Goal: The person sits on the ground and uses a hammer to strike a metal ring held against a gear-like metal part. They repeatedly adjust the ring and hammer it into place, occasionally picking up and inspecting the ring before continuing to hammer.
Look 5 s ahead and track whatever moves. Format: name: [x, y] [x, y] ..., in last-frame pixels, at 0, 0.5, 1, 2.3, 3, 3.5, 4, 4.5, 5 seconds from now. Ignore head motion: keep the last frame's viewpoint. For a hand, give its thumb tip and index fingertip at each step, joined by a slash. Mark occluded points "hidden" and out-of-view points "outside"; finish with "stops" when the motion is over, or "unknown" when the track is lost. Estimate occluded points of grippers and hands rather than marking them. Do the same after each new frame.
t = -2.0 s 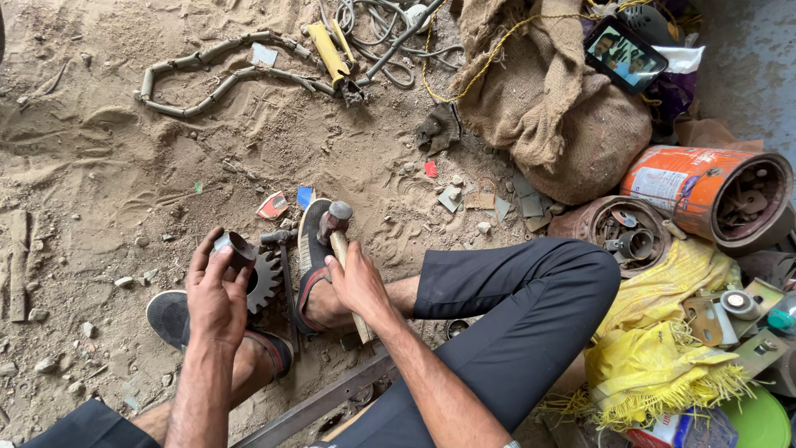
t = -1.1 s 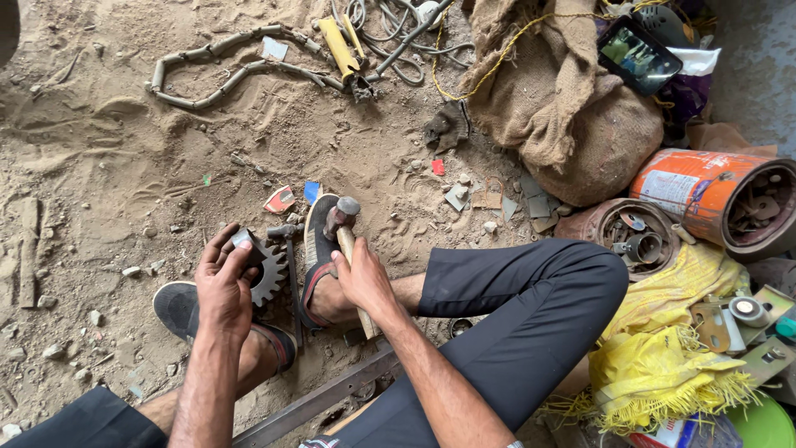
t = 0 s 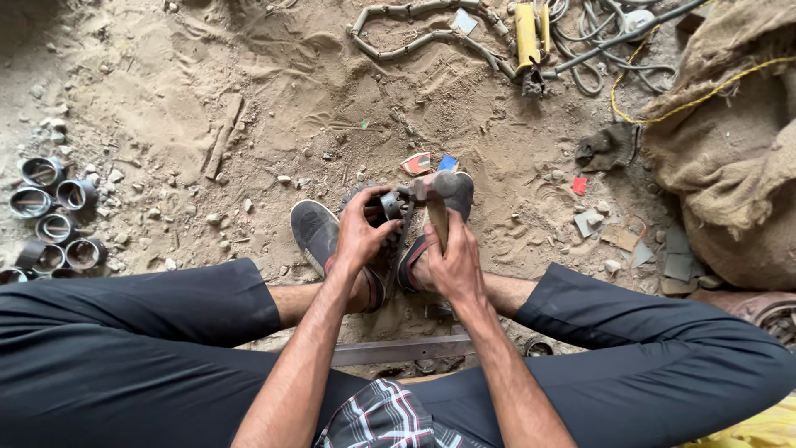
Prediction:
wooden-handled hammer: [438, 214] [425, 223] [480, 219] [475, 229] stops
metal ring: [386, 207] [388, 206] [404, 199] [400, 184] [395, 188] stops
left hand: [403, 225]/[390, 187] [406, 226]/[394, 186] [417, 214]/[401, 178] [399, 200]/[396, 195] [400, 195]/[380, 176] [404, 201]/[388, 179] stops
right hand: [431, 224]/[438, 215] [418, 233]/[428, 215] [468, 224]/[480, 211] [463, 234]/[478, 235] stops

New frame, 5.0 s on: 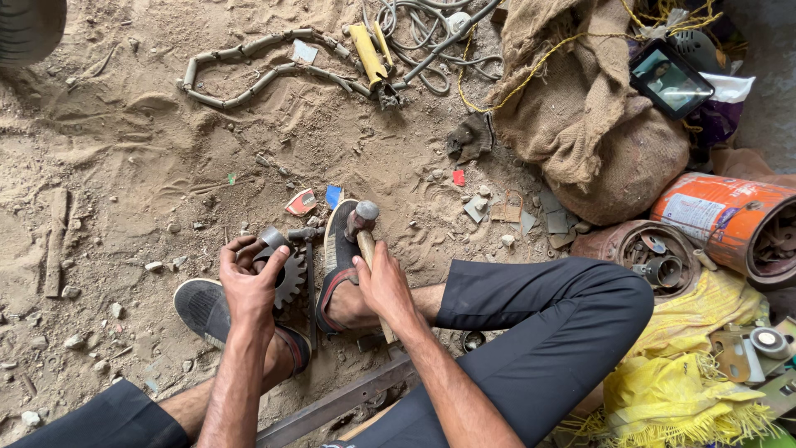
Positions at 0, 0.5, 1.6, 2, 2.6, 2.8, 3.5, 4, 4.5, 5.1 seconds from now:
wooden-handled hammer: [368, 246] [368, 247] [367, 247] [365, 246] [365, 245] [365, 246] [303, 266] [291, 275] stops
metal ring: [269, 243] [270, 242] [248, 243] [240, 250] [256, 252] [259, 253] [259, 264] [252, 270] hidden hidden
left hand: [285, 251]/[253, 236] [285, 250]/[253, 241] [254, 245]/[236, 239] [241, 246]/[236, 240] [270, 250]/[251, 245] [274, 251]/[257, 242] [285, 270]/[269, 248] [278, 273]/[267, 248] stops
right hand: [358, 258]/[374, 253] [358, 258]/[374, 252] [357, 259]/[374, 252] [355, 257]/[372, 252] [355, 256]/[372, 251] [355, 258]/[371, 252] [299, 283]/[313, 249] [296, 297]/[306, 260] [294, 305]/[299, 268] [295, 302]/[303, 266]

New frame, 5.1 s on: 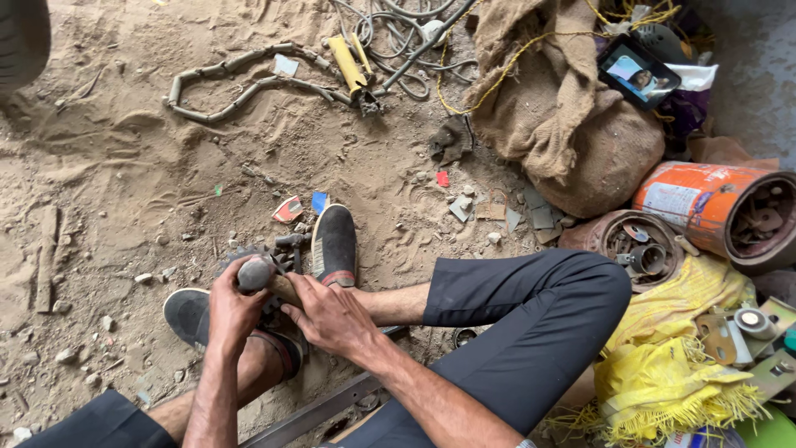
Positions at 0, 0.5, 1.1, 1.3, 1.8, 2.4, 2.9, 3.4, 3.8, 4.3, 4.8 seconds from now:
left hand: [274, 285]/[257, 259] [276, 289]/[253, 254] [279, 287]/[255, 252] [275, 284]/[257, 255] [275, 284]/[255, 255] [279, 284]/[255, 253] [269, 290]/[251, 255] [277, 282]/[259, 251] [255, 288]/[230, 254] [265, 285]/[244, 252] [276, 281]/[249, 251]
right hand: [286, 308]/[294, 273] [286, 301]/[295, 264] [288, 306]/[293, 268] [287, 306]/[297, 270] [282, 310]/[288, 271] [283, 305]/[292, 270] [279, 303]/[288, 266] [283, 297]/[286, 264] [264, 301]/[269, 266] [275, 298]/[284, 262] [281, 299]/[285, 261]

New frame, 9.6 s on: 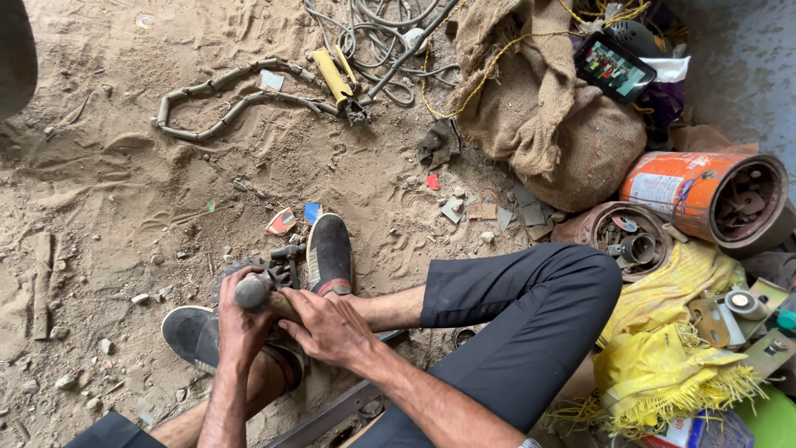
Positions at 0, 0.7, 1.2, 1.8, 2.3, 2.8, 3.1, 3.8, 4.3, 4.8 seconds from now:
wooden-handled hammer: [277, 302] [280, 302] [278, 301] [277, 301] [274, 299] [270, 298] [269, 300] [267, 302] [276, 292] [284, 286]
right hand: [285, 325]/[285, 285] [286, 323]/[287, 284] [284, 324]/[287, 286] [282, 323]/[283, 280] [278, 322]/[280, 282] [276, 321]/[278, 283] [278, 322]/[278, 284] [277, 325]/[276, 286] [278, 312]/[275, 279] [282, 303]/[285, 270]

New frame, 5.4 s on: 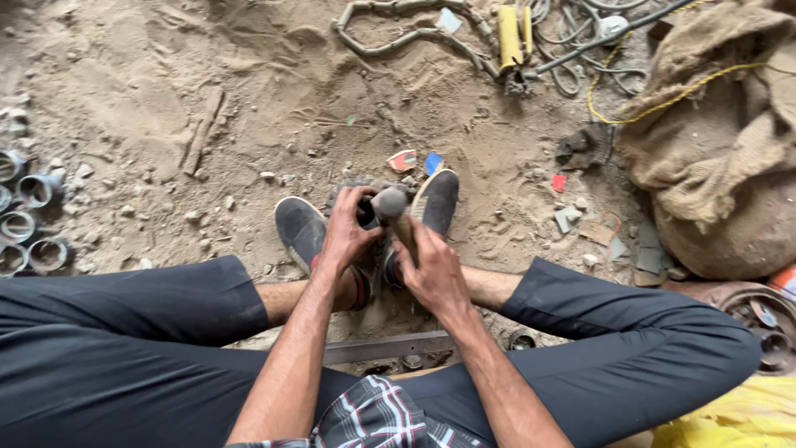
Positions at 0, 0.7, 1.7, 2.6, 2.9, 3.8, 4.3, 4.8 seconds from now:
wooden-handled hammer: [402, 227] [395, 229] [394, 227] [392, 227] [390, 225] [408, 220] [404, 218] [434, 217]
metal ring: [369, 212] [364, 218] [361, 216] [359, 216] [357, 215] [367, 215] [369, 212] [365, 196]
left hand: [385, 231]/[373, 193] [377, 231]/[373, 193] [376, 233]/[370, 192] [377, 232]/[370, 192] [376, 232]/[370, 194] [376, 234]/[369, 198] [382, 227]/[374, 191] [393, 207]/[369, 172]
right hand: [396, 244]/[408, 215] [393, 249]/[408, 219] [389, 248]/[404, 218] [389, 245]/[404, 216] [390, 244]/[406, 216] [399, 235]/[411, 208] [398, 233]/[412, 206] [426, 221]/[437, 213]

